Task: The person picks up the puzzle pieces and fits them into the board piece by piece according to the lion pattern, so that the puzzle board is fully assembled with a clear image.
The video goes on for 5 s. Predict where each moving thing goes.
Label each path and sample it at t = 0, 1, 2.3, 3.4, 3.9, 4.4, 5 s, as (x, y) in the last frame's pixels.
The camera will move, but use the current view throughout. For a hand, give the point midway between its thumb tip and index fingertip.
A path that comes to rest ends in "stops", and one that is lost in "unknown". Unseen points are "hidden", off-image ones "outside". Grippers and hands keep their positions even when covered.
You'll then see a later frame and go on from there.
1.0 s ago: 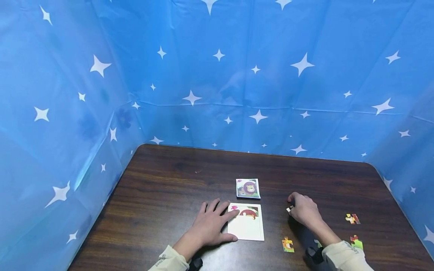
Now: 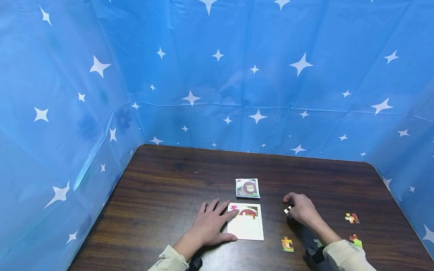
white, green and orange puzzle piece: (288, 210) (280, 201) (237, 217) (238, 218) (236, 221) stops
right hand: (277, 204) (270, 192) (233, 206) (237, 205) (233, 210) (232, 221) (229, 214)

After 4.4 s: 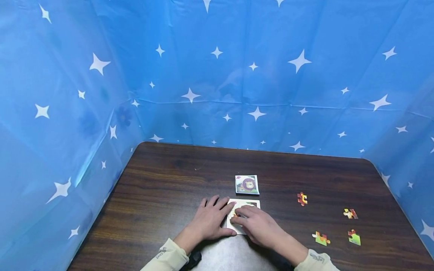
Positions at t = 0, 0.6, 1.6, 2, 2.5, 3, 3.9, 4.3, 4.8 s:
left hand: (230, 210) (229, 210) (230, 210) (229, 211) (229, 210) (231, 221) stops
right hand: (231, 217) (228, 210) (238, 202) (231, 203) (236, 203) (241, 203) stops

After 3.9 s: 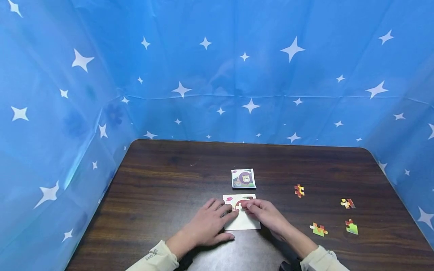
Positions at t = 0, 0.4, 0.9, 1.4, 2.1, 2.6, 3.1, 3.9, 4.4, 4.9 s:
red and yellow lion-mane puzzle piece: (299, 190) (299, 190) (299, 190) (299, 190) (299, 190) (299, 190) (296, 191) (288, 189) stops
right hand: (238, 201) (238, 200) (237, 202) (246, 188) (287, 167) (294, 172) (286, 179) (277, 180) (276, 179) (280, 178)

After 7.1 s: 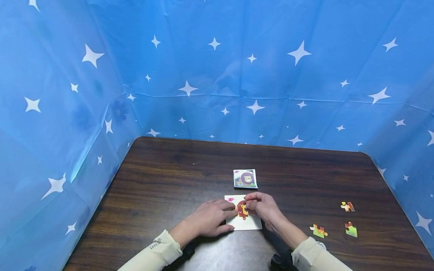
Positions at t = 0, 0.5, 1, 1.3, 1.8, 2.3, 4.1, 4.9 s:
yellow and brown lion-face puzzle piece: (347, 206) (347, 206) (347, 206) (347, 206) (347, 206) (347, 206) (344, 205) (334, 200)
right hand: (239, 198) (245, 198) (242, 197) (242, 197) (249, 189) (274, 174) (336, 188) (321, 190)

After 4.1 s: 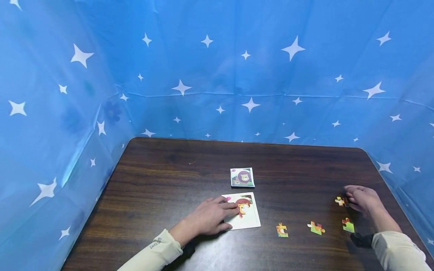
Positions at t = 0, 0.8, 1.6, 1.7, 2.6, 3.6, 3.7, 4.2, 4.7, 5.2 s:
yellow and brown lion-face puzzle piece: (342, 201) (332, 196) (328, 195) (328, 194) (323, 194) (311, 182) (309, 181) (297, 179) (283, 182) (268, 192)
right hand: (333, 184) (318, 186) (315, 187) (314, 187) (310, 188) (300, 174) (297, 172) (286, 169) (272, 172) (258, 181)

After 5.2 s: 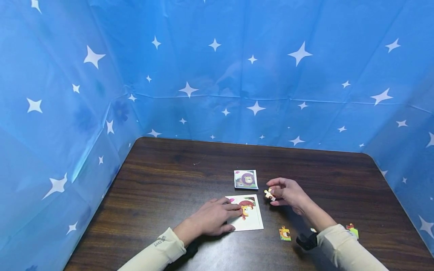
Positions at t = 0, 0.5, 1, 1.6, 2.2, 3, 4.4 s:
yellow and brown lion-face puzzle piece: (271, 195) (260, 200) (253, 206) (250, 209) stops
right hand: (261, 184) (252, 189) (246, 195) (243, 199) (246, 194) stops

